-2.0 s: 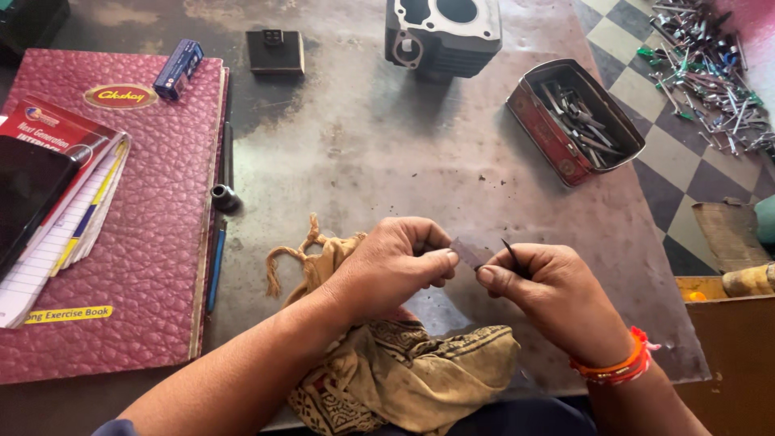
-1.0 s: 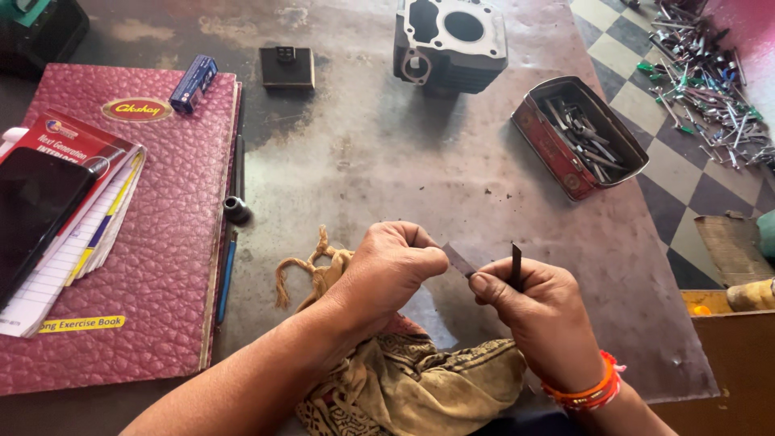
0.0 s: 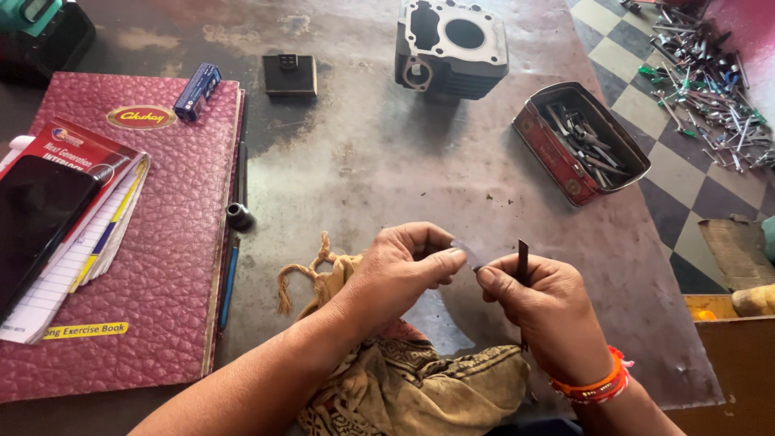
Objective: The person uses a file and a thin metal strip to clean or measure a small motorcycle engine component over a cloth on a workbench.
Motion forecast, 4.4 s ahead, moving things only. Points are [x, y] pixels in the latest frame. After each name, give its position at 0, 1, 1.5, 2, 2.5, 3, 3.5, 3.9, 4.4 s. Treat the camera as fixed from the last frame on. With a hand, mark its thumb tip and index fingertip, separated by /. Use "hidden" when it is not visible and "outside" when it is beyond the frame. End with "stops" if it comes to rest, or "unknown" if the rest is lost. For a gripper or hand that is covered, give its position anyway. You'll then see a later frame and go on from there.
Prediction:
thin silver metal strip: [467, 256] [472, 299] [483, 296] [484, 296] hidden hidden hidden hidden hidden
long dark flat file blade: [522, 272] [525, 306] [552, 308] [504, 302] [627, 339] hidden hidden hidden hidden
left hand: [456, 254]/[461, 256] [452, 289]/[449, 287] [473, 338]/[464, 297] [484, 350]/[462, 308] [468, 352]/[460, 343] [459, 359]/[458, 352] [457, 358]/[457, 348] [449, 362]/[447, 349] [451, 354]/[452, 331]
right hand: [488, 274]/[481, 278] [500, 308]/[498, 296] [552, 319]/[543, 279] [525, 321]/[508, 300] [522, 328]/[496, 291] [522, 329]/[496, 293] [513, 328]/[487, 292] [518, 337]/[489, 291] [546, 299]/[516, 274]

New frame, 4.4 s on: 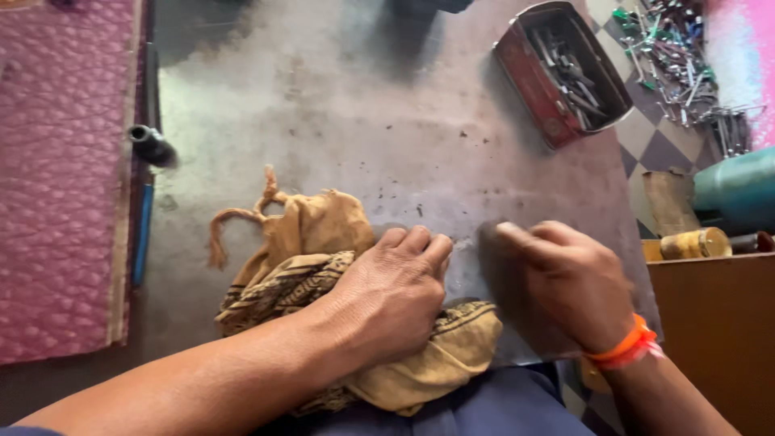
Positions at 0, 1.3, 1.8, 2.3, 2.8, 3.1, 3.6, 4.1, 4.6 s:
left hand: [420, 307]/[421, 281] [433, 334]/[429, 294] [434, 342]/[426, 305] [435, 340]/[423, 317] [443, 335]/[432, 310] [444, 336]/[433, 311] [443, 340]/[431, 321] [439, 339]/[424, 326] [443, 336]/[432, 321]
right hand: [527, 248]/[498, 220] [466, 280]/[446, 243] [458, 265]/[441, 229] [454, 263]/[436, 226] [457, 261]/[439, 229] [458, 264]/[442, 229] [454, 264]/[438, 223] [451, 260]/[444, 220] [464, 250]/[450, 220]

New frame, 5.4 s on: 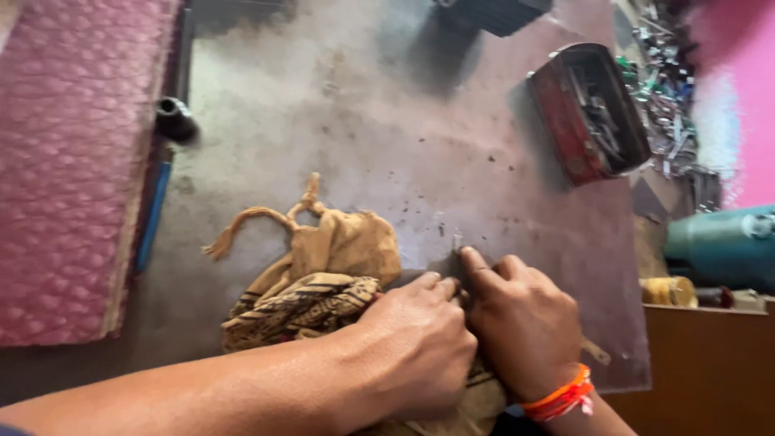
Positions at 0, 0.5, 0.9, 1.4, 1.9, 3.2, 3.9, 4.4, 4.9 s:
long dark flat file blade: [593, 350] [597, 361] [590, 341] [591, 333] [599, 350] [597, 356] [592, 352] [591, 351] [588, 340]
right hand: [469, 290]/[461, 247] [476, 297]/[461, 255] [471, 292]/[462, 250] [473, 284]/[462, 243] [481, 282]/[472, 260] [482, 289]/[465, 256] [472, 296]/[459, 255] [474, 292]/[457, 254] [469, 286]/[458, 242]

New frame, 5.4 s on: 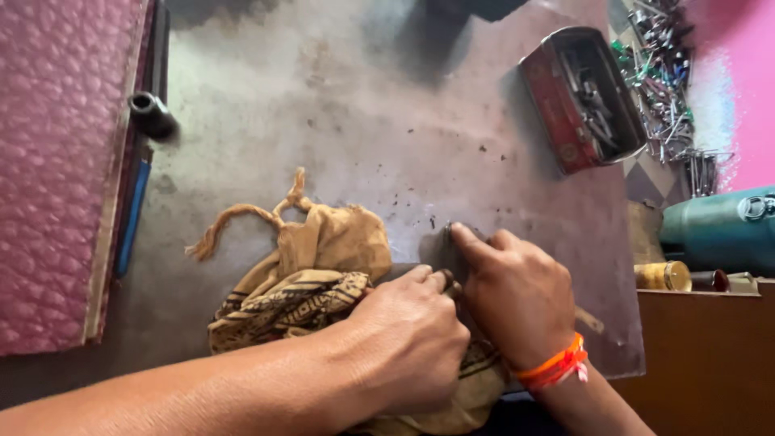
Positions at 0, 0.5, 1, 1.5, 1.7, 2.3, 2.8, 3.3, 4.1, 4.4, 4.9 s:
thin silver metal strip: hidden hidden [442, 235] [453, 246] [460, 252] [495, 279] [519, 299] [523, 264] [491, 265] [509, 249] [547, 229]
long dark flat file blade: [587, 320] [592, 329] [582, 343] [498, 247] [475, 263] [473, 266] [488, 259] [495, 253] [479, 265] [497, 251] [525, 251]
left hand: [442, 368]/[428, 353] [440, 361]/[426, 345] [436, 356]/[421, 341] [435, 361]/[437, 315] [436, 355]/[440, 308] [437, 263]/[429, 257] [474, 261]/[457, 261] [464, 245]/[455, 256] [437, 235]/[433, 237] [441, 228]/[442, 231] [455, 206]/[448, 239]
right hand: [474, 267]/[455, 228] [474, 280]/[455, 239] [459, 290]/[441, 249] [476, 252]/[491, 223] [460, 272]/[465, 261] [461, 278]/[464, 268] [472, 283]/[463, 287] [473, 267]/[465, 275] [458, 263]/[451, 263] [469, 255]/[459, 262] [494, 243]/[481, 244]

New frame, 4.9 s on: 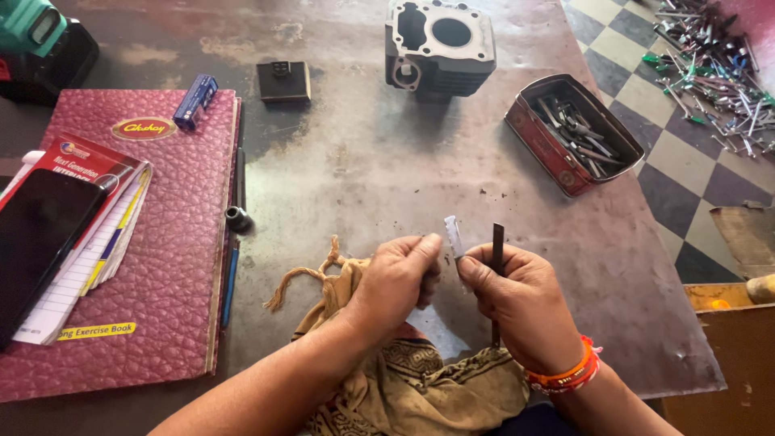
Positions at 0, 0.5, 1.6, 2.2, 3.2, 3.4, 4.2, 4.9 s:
thin silver metal strip: [454, 239] [445, 246] [461, 255] hidden [558, 91] stops
long dark flat file blade: [498, 264] [488, 263] [521, 267] [596, 224] [461, 262] [350, 136] [314, 117] [354, 134]
tan patterned cloth: [406, 381] [406, 381] [406, 381] [406, 381] [406, 381] [406, 381] [368, 184] outside
left hand: [434, 242]/[438, 268] [445, 257]/[452, 267] [474, 266]/[474, 253] [441, 244]/[431, 203] [457, 294]/[461, 290] [361, 186]/[366, 178] [324, 160]/[323, 145] [356, 177]/[354, 165]
right hand: [468, 263]/[462, 266] [457, 270]/[452, 273] [495, 285]/[481, 277] [563, 219]/[559, 221] [508, 180]/[499, 162] [466, 303]/[450, 261] [372, 226]/[364, 195] [757, 233]/[752, 206]

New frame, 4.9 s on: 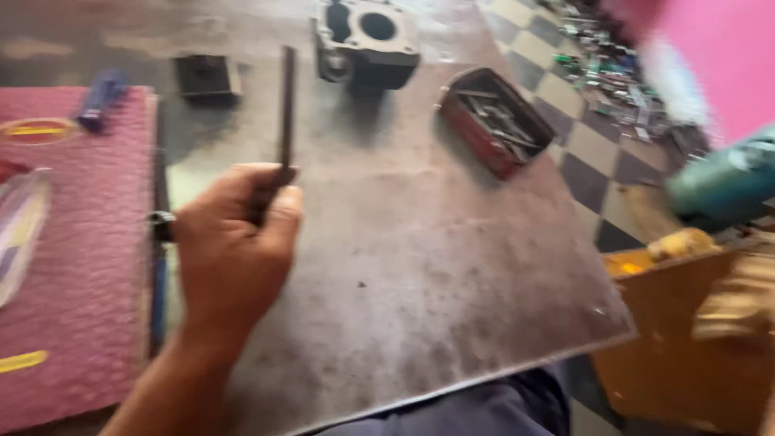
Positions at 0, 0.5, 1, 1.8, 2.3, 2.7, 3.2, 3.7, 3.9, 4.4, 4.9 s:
long dark flat file blade: [287, 139] [242, 118] [29, 122] [207, 124] [270, 108] [236, 113] [257, 144] [305, 141] [355, 183] [386, 222] [381, 244]
tan patterned cloth: [741, 309] [328, 308] [472, 269] [631, 227] outside [768, 338] [391, 234] [627, 225] [732, 304] [455, 283] [455, 283]
left hand: [292, 185]/[290, 172] [255, 163]/[255, 158] [89, 141]/[98, 136] [227, 169]/[221, 153] [277, 161]/[271, 150] [260, 154]/[259, 138] [272, 180]/[261, 161] [308, 196]/[304, 177] [354, 228]/[353, 204] [385, 246]/[382, 230] [378, 266]/[377, 250]
right hand: [681, 221]/[676, 195] [291, 397]/[238, 383] unknown

